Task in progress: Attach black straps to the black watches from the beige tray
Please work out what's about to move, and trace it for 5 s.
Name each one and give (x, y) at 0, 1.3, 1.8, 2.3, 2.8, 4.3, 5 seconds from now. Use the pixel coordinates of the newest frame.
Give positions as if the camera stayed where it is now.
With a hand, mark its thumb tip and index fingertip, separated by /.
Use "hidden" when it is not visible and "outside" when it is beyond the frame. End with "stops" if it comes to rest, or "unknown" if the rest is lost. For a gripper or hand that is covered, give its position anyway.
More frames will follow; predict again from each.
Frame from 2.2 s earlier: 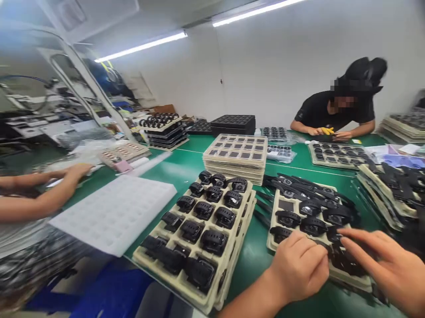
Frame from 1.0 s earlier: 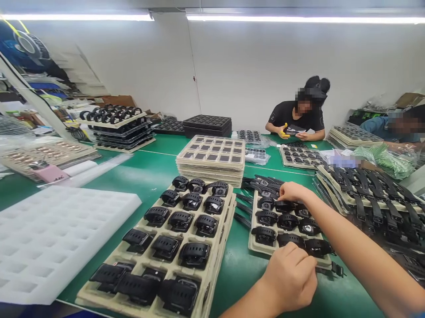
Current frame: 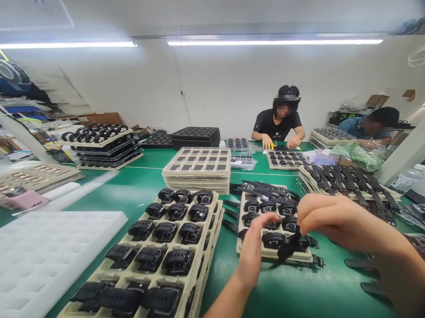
black smartwatch with strap: (287, 248) (284, 245) (285, 248) (287, 248) (282, 242) stops
left hand: (257, 227)/(278, 226) (290, 248)/(289, 238) (296, 252)/(288, 240) (292, 251)/(290, 243) (283, 237)/(284, 233) (285, 244)/(284, 232) (296, 245)/(290, 234)
right hand: (307, 224)/(298, 241) (286, 227)/(294, 247) (288, 231)/(297, 252) (294, 227)/(303, 250) (311, 230)/(282, 230) unknown

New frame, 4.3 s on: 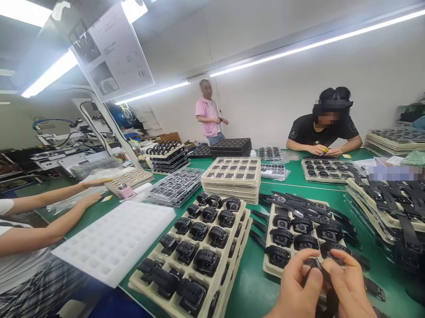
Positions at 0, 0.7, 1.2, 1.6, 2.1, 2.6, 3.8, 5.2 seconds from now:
black smartwatch with strap: (315, 269) (318, 271) (307, 261) (315, 274) (314, 273) (316, 276) (314, 287) (311, 279)
left hand: (320, 273)/(320, 258) (334, 277)/(329, 262) (311, 263)/(313, 253) (323, 278)/(327, 264) (328, 278)/(329, 262) (330, 279)/(330, 272) (312, 256)/(328, 273) (305, 251)/(321, 265)

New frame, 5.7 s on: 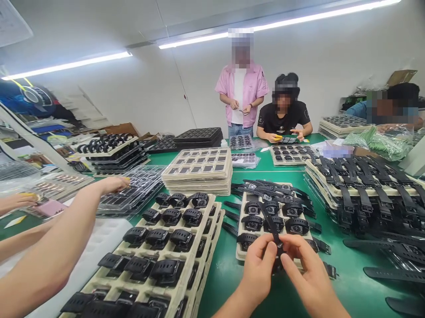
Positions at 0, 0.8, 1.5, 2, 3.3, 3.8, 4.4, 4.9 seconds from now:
black smartwatch with strap: (276, 256) (287, 253) (273, 253) (282, 262) (294, 258) (295, 263) (297, 259) (293, 261)
left hand: (274, 242)/(283, 244) (281, 258)/(291, 254) (262, 228)/(262, 230) (273, 246)/(278, 246) (293, 267)/(293, 251) (301, 272)/(295, 252) (299, 274)/(299, 252) (296, 266)/(298, 252)
right hand: (283, 255)/(279, 240) (292, 242)/(295, 261) (277, 258)/(272, 236) (277, 257)/(268, 245) (310, 251)/(300, 222) (305, 249)/(295, 235) (301, 245)/(296, 231) (299, 245)/(293, 235)

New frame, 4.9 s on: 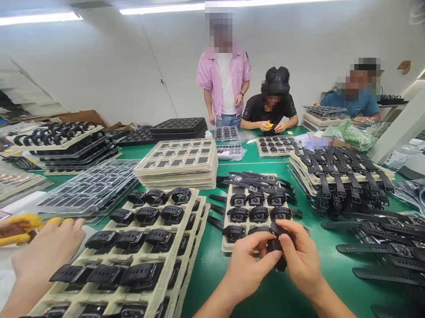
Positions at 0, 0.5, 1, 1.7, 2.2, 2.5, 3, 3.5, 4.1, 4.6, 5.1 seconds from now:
black smartwatch with strap: (277, 250) (280, 255) (279, 253) (275, 255) (272, 247) (275, 245) (273, 245) (271, 245) (276, 247) (281, 249) (286, 241)
left hand: (279, 255)/(281, 241) (286, 266)/(289, 241) (281, 257)/(281, 239) (280, 259)/(279, 247) (272, 243)/(264, 236) (271, 243)/(265, 231) (270, 241)/(267, 233) (274, 243)/(268, 232) (271, 245)/(276, 235) (264, 244)/(274, 245) (260, 244)/(271, 241)
right hand: (282, 235)/(277, 225) (292, 240)/(283, 234) (285, 237)/(277, 234) (279, 242)/(271, 251) (278, 239)/(274, 242) (280, 236)/(275, 229) (278, 235)/(272, 234) (274, 239)/(267, 237) (273, 233)/(263, 228) (266, 238)/(265, 237) (278, 233)/(277, 233)

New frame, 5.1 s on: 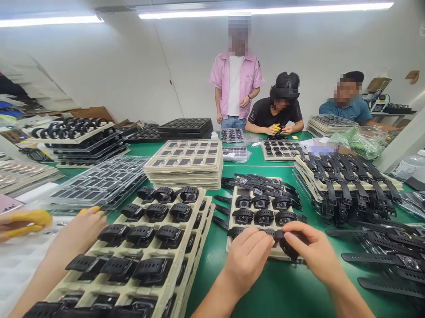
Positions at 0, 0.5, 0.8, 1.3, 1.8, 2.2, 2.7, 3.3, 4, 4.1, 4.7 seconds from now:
black smartwatch with strap: hidden hidden hidden (242, 181) (248, 180) (302, 197) (293, 272) (284, 257) (279, 244) stops
left hand: (267, 245)/(279, 243) (282, 266)/(288, 265) (284, 269)/(287, 270) (283, 266)/(286, 271) (278, 260)/(286, 269) (246, 242)/(254, 224) (294, 264)/(295, 267) (270, 233)/(274, 236) (275, 248)/(278, 235) (281, 252)/(281, 229) (283, 249)/(285, 241)
right hand: (285, 236)/(283, 235) (232, 188)/(233, 188) (232, 191)/(235, 191) (255, 187)/(259, 187) (260, 172)/(264, 174) (305, 190)/(307, 185) (296, 234)/(288, 212) (300, 249)/(284, 241) (286, 224)/(289, 243) (283, 228)/(282, 247) (282, 229)/(282, 248)

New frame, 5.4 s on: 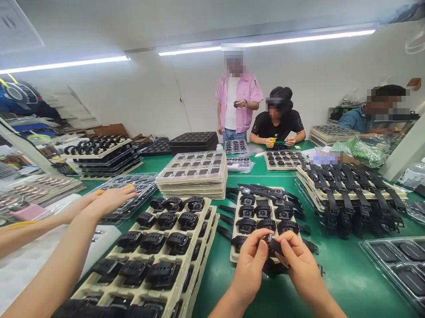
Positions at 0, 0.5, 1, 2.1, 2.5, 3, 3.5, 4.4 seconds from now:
black smartwatch with strap: (273, 247) (275, 251) (273, 252) (284, 290) (285, 291) (278, 259) (280, 252) (262, 254)
left hand: (264, 239)/(270, 234) (276, 249)/(281, 238) (279, 250)/(280, 238) (291, 258)/(301, 277) (291, 261)/(302, 286) (283, 255)/(288, 250) (275, 258)/(283, 248) (252, 232)/(253, 233)
right hand: (280, 239)/(276, 246) (281, 239)/(276, 247) (279, 239)/(277, 246) (293, 223)/(293, 232) (297, 222)/(295, 230) (279, 239)/(279, 233) (286, 234)/(281, 233) (268, 261)/(264, 237)

